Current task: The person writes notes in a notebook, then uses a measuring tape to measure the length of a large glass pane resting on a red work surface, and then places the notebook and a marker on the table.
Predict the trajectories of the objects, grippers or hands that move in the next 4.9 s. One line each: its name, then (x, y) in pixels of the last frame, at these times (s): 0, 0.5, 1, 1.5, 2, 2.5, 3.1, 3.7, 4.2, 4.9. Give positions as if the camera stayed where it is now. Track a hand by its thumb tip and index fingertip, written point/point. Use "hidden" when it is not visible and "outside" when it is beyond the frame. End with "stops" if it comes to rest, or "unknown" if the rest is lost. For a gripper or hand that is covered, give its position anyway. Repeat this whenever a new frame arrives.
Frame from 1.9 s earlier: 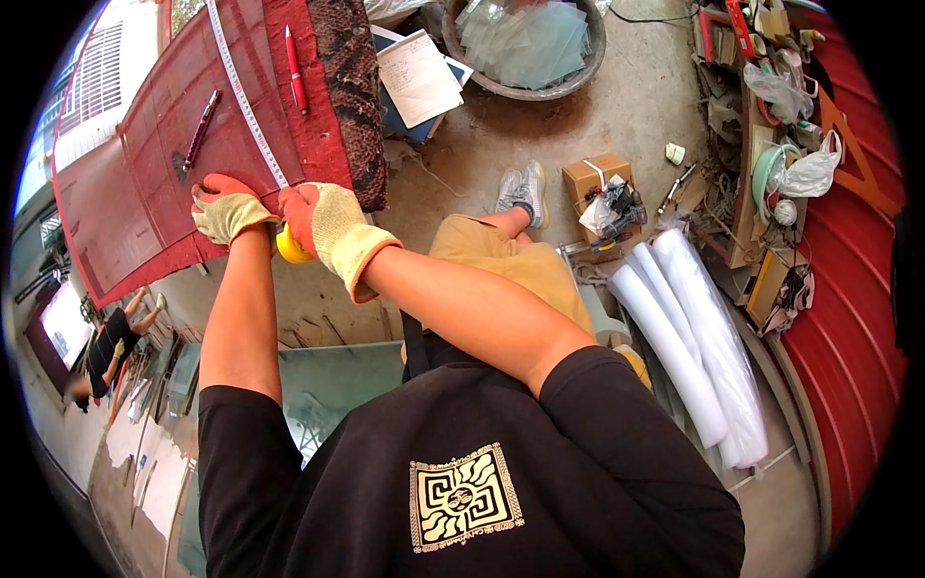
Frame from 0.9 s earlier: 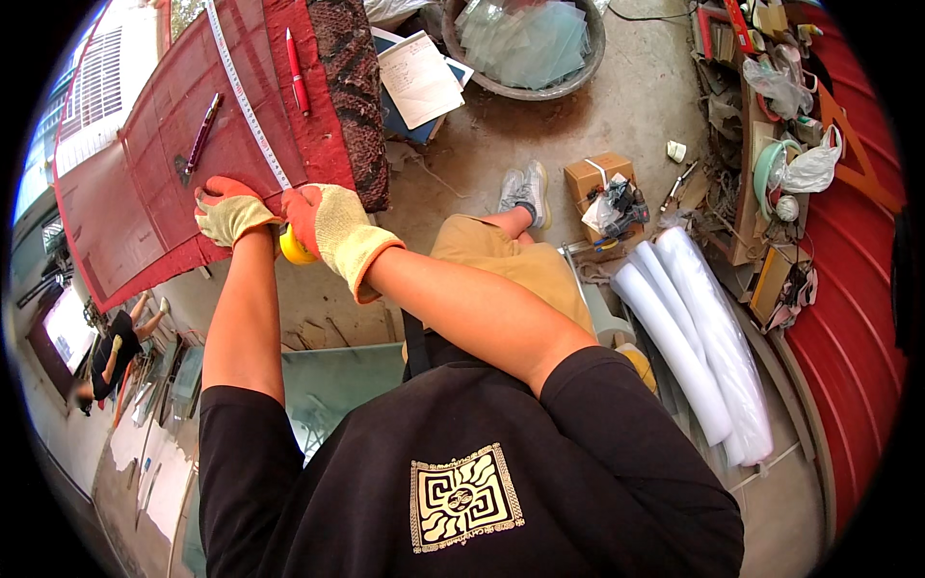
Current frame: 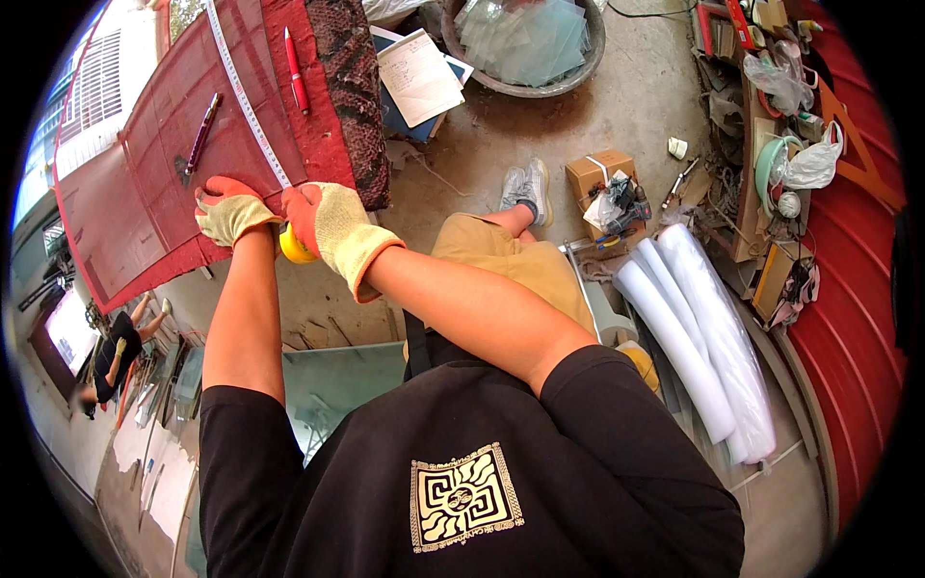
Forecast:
yellow tape measure: (295, 246) (295, 245) (296, 245) (294, 245) (297, 243) (339, 228) (347, 213) (365, 199) (355, 184) (365, 95)
left hand: (209, 182)/(199, 189) (210, 182)/(200, 189) (211, 181)/(201, 188) (210, 182)/(200, 188) (213, 179)/(202, 187) (227, 178)/(205, 189) (228, 177)/(209, 186) (232, 174)/(212, 184) (249, 216)/(241, 202) (284, 298)/(296, 286)
right hand: (288, 193)/(296, 206) (290, 201)/(294, 204) (289, 194)/(296, 202) (290, 194)/(296, 203) (292, 189)/(298, 204) (326, 188)/(320, 198) (328, 169)/(326, 187) (341, 160)/(342, 177) (336, 143)/(333, 147) (343, 55)/(348, 60)

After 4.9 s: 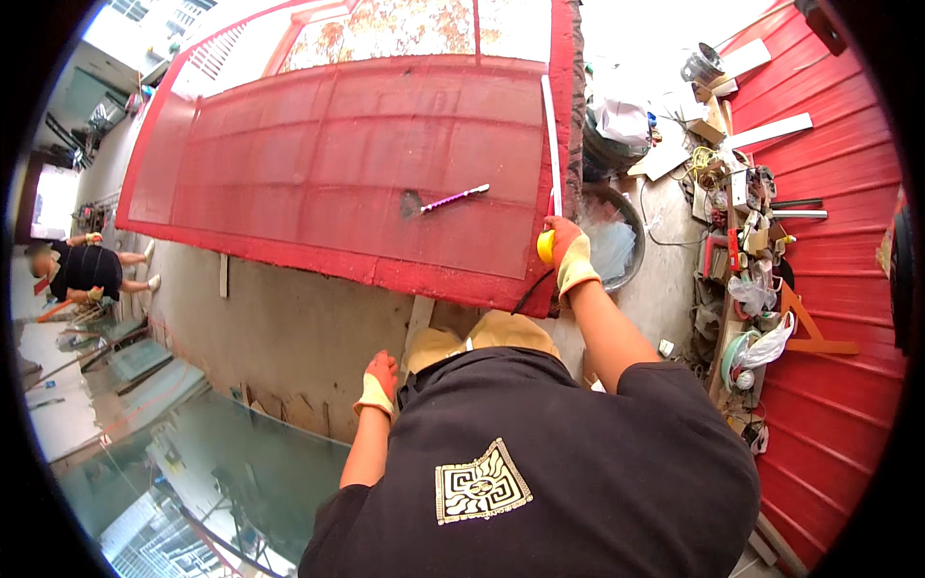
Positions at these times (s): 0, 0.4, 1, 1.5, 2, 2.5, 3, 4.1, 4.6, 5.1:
yellow tape measure: (546, 247) (528, 221) (554, 197) (561, 194) (558, 209) (584, 183) (572, 185) (593, 178) (565, 192) (567, 260)
large glass pane: (340, 137) (340, 137) (340, 137) (340, 137) (340, 137) (340, 137) (340, 137) (282, 134) (292, 146) (277, 177)
left hand: (382, 352)/(386, 350) (364, 331)/(370, 327) (365, 248)/(363, 244) (362, 259)/(366, 236) (336, 246)/(351, 255) (339, 237)/(353, 243) (342, 245)/(355, 245) (350, 238)/(359, 239) (343, 251)/(353, 244) (323, 294)/(337, 302)
right hand: (550, 218)/(545, 221) (536, 193)/(531, 197) (563, 176)/(562, 186) (569, 170)/(562, 178) (581, 180)/(572, 187) (595, 158)/(588, 168) (575, 166)/(570, 172) (577, 167)/(577, 180) (556, 198)/(557, 189) (554, 247)/(563, 257)

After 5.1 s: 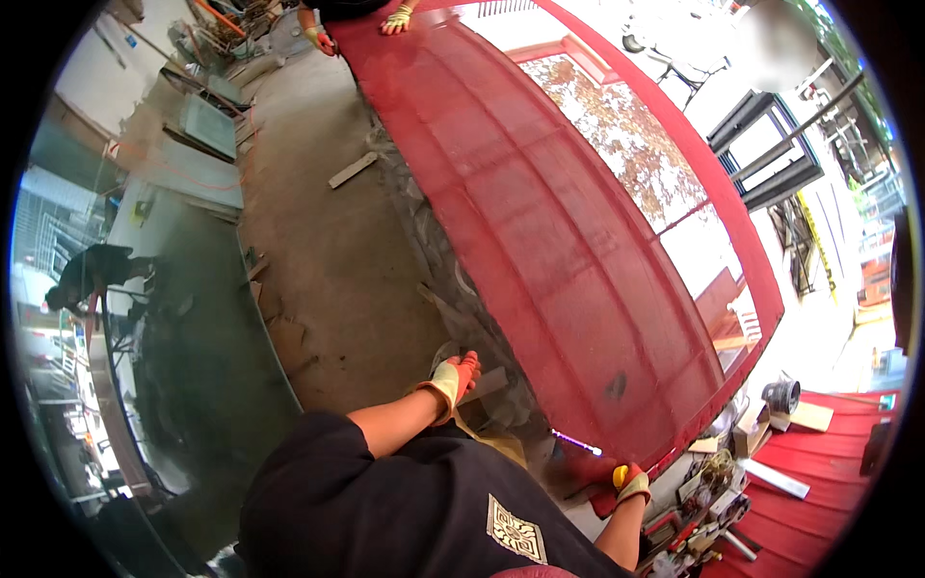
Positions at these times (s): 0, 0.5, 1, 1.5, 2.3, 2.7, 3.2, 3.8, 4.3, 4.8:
yellow tape measure: (620, 475) (613, 469) (620, 476) (607, 470) (601, 384) (599, 342) (589, 337) (579, 437) (626, 479) (590, 413)
red pen: hidden (661, 457) (661, 457) (661, 457) (661, 457) (661, 457) (661, 457) (661, 457) (657, 461) (623, 386)
large glass pane: (520, 202) (542, 219) (534, 216) (532, 210) (501, 165) (496, 146) (510, 152) (565, 177) stops
left hand: (473, 349)/(475, 365) (463, 345)/(466, 359) (492, 403)/(496, 413) (488, 398)/(495, 416) (451, 290)/(453, 299) (448, 257)/(435, 270) (440, 251)/(429, 268) (418, 270)/(415, 280) (453, 273)/(448, 259) (532, 280)/(533, 265)
right hand: (623, 462)/(618, 469) (626, 453)/(613, 455) (623, 469)/(621, 467) (611, 462)/(611, 460) (606, 371)/(604, 379) (605, 324)/(600, 337) (591, 323)/(598, 332) (603, 413)/(601, 416) (645, 463)/(644, 471) (610, 393)/(608, 404)

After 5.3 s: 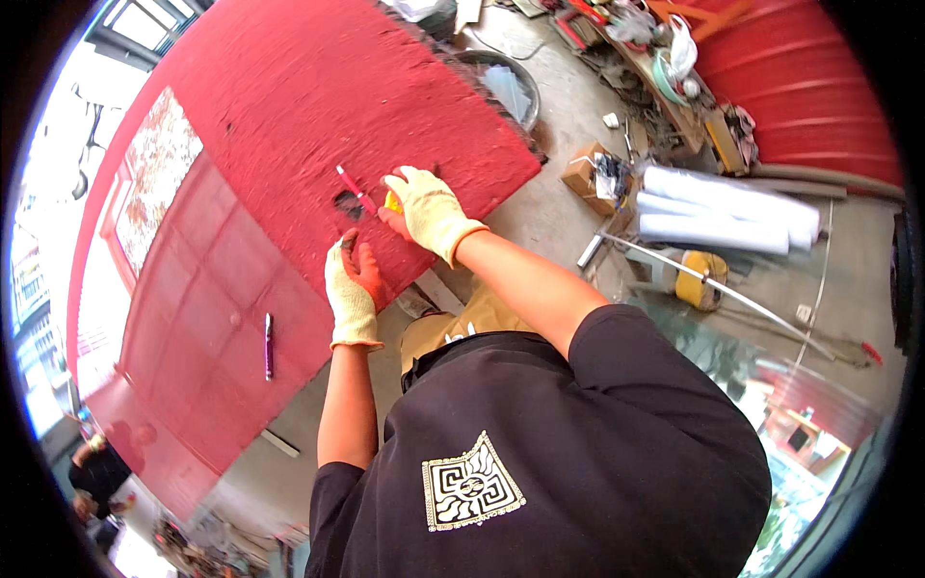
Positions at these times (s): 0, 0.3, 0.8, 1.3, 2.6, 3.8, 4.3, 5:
red pen: (357, 191) (337, 196) stops
white notebook: hidden hidden (497, 114) (458, 133) (512, 59) (361, 141) stops
left hand: (362, 247)/(353, 234) (414, 176)/(404, 163) (421, 103)/(399, 89) (427, 106)/(407, 90) (471, 116)/(453, 98) (374, 200)/(345, 193) (371, 213)/(336, 199) (349, 210)/(321, 206)
right hand: (386, 209)/(393, 177) (500, 199)/(504, 181) (544, 187)/(547, 178) (459, 144)/(465, 139) (576, 26)/(561, 13) (421, 108)/(424, 88) stops

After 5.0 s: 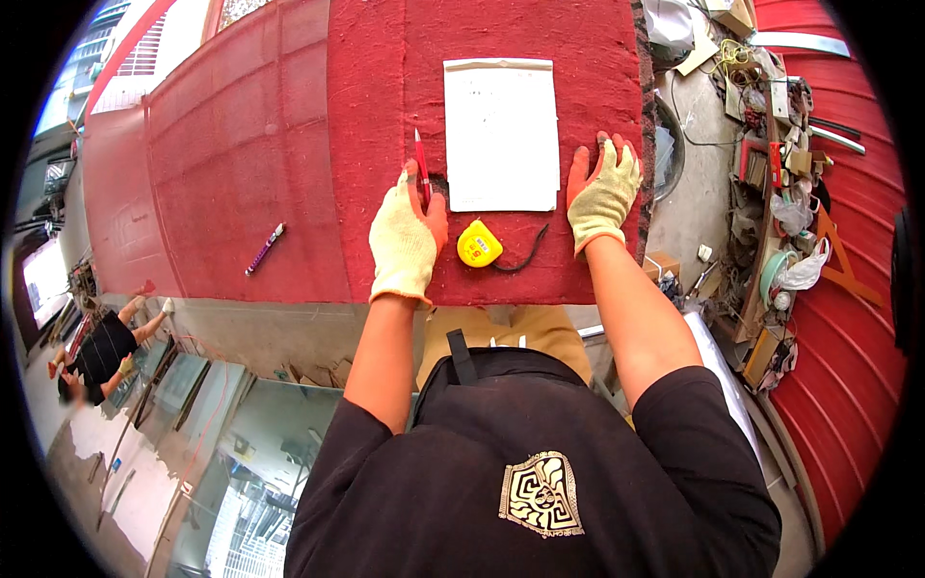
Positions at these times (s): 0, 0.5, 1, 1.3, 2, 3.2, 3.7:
purple pen-shaped glass cutter: (264, 250) (264, 250) (259, 242) (329, 198) (407, 178) stops
left hand: (433, 198)/(408, 166) (275, 233)/(251, 215) (269, 254)/(254, 240) (338, 214)/(319, 192) (354, 209)/(336, 191) unknown

